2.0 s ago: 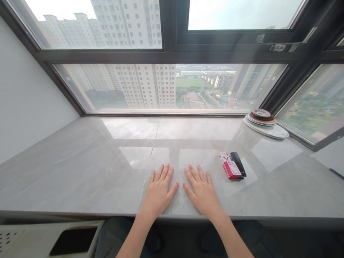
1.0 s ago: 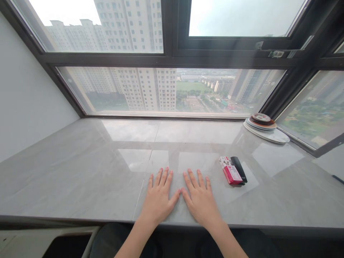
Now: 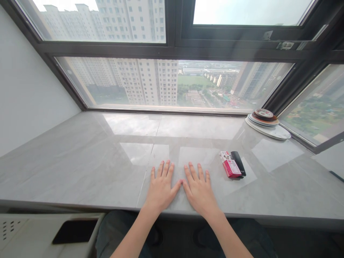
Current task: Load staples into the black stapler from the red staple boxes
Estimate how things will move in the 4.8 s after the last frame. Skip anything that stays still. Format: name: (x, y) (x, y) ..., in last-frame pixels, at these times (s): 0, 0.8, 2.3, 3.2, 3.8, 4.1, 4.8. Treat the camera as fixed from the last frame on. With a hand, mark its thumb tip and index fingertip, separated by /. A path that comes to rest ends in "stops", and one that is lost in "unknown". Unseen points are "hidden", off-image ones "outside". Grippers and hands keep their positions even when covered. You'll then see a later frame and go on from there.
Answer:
black stapler: (239, 163) (236, 163) (199, 169) (188, 170) (194, 167) stops
red staple box: hidden hidden (167, 170) (182, 185) (182, 183) (182, 183) (187, 185)
left hand: (179, 180)/(176, 164) (179, 178)/(176, 163) (145, 164)/(139, 159) (187, 191)/(187, 177) (178, 190)/(181, 175) (175, 191)/(179, 183) (175, 191)/(179, 182)

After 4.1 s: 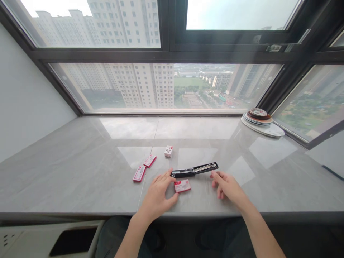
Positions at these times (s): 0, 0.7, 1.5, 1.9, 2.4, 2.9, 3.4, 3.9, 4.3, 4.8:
black stapler: (194, 171) (193, 170) (193, 170) (193, 170) (193, 171) (184, 168) (180, 169) (183, 166) (186, 169) (190, 174)
red staple box: (182, 186) (187, 186) (178, 186) (187, 187) (185, 187) (185, 187) (183, 187) (147, 178) (156, 171) hidden
red staple box: (150, 161) (150, 161) (150, 161) (150, 161) (150, 161) (150, 161) (150, 161) (150, 161) (152, 155) (163, 150)
left hand: (175, 193)/(178, 185) (175, 194)/(178, 184) (174, 193)/(178, 183) (172, 189)/(171, 184) (179, 183)/(179, 180) (183, 185)/(182, 176) (181, 191)/(182, 188) (150, 176)/(149, 172) (157, 172)/(158, 156) (173, 160)/(168, 149)
right hand: (211, 173)/(209, 178) (193, 177)/(193, 177) (176, 186)/(177, 190) (196, 181)/(198, 186) (207, 175)/(209, 174) (185, 169)/(185, 164) (180, 171)/(180, 167) (183, 166)/(184, 164) (185, 168)/(185, 165) (189, 171)/(188, 165)

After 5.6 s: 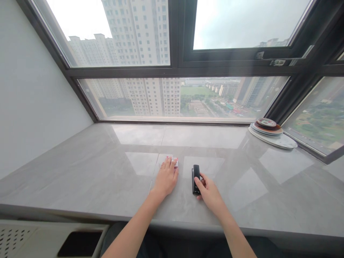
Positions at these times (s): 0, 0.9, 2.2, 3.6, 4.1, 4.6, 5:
black stapler: (196, 179) (143, 174) stops
small white staple box: (175, 162) (138, 167) stops
left hand: (177, 170)/(178, 160) (137, 175)/(141, 166) (136, 170)/(138, 161) (183, 192)/(183, 176) stops
right hand: (195, 179)/(195, 174) (139, 189)/(143, 180) (170, 191)/(170, 173) (194, 188)/(197, 174) (195, 188)/(197, 174) unknown

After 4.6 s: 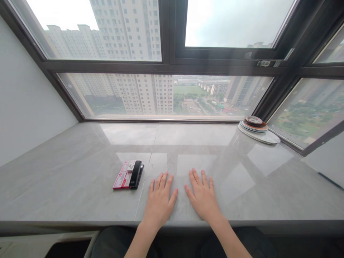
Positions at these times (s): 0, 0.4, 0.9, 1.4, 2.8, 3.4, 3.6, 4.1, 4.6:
black stapler: (137, 175) (137, 175) (137, 175) (146, 163) (190, 170) stops
red staple box: (126, 181) (126, 181) (126, 181) (126, 181) (126, 181) (126, 181) (135, 182) (178, 193) (185, 191)
left hand: (175, 190)/(175, 176) (175, 191)/(175, 176) (171, 192)/(175, 177) (170, 193)/(174, 180) (177, 190)/(176, 175) (145, 186)/(138, 174) (146, 188)/(147, 181) (175, 201)/(181, 193) (175, 198)/(177, 184)

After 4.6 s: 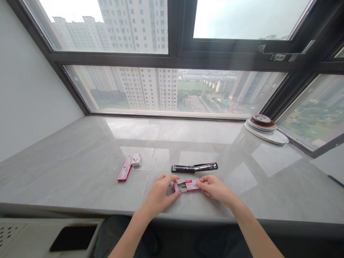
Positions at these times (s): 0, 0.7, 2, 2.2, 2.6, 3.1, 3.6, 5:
black stapler: (194, 168) (194, 168) (195, 168) (198, 175) (198, 175) (198, 175) (184, 176) (191, 178)
left hand: (178, 192)/(181, 179) (178, 192)/(181, 177) (179, 176)/(178, 169) (181, 183)/(181, 176) (181, 183)/(180, 176) (180, 182)/(180, 176) (180, 183)/(180, 176) (164, 177)/(163, 168)
right hand: (196, 182)/(201, 189) (186, 187)/(184, 188) (190, 187)/(188, 187) (188, 176)/(186, 176) (187, 178)/(187, 175) (212, 177)/(209, 177) (187, 179)/(187, 175) (192, 175)/(190, 172)

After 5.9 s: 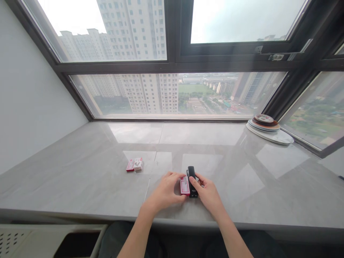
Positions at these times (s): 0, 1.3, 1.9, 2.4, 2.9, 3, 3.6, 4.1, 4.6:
black stapler: (192, 181) (192, 182) (192, 182) (192, 182) (192, 181) (192, 181) (192, 181) (223, 174) (246, 173)
red staple box: (131, 166) (181, 183) (185, 185) (185, 186) (185, 186) (184, 186) (185, 185) (218, 178) (242, 178)
small white staple box: (139, 165) (139, 165) (139, 165) (139, 165) (163, 165) (177, 169) (183, 171) (211, 165) (232, 164)
left hand: (183, 195)/(188, 179) (182, 192)/(186, 177) (190, 199)/(190, 177) (185, 194)/(179, 168) (164, 162)/(164, 162) (178, 165)/(179, 166) (182, 172)/(182, 169) (214, 168)/(208, 162) (232, 169)/(224, 161)

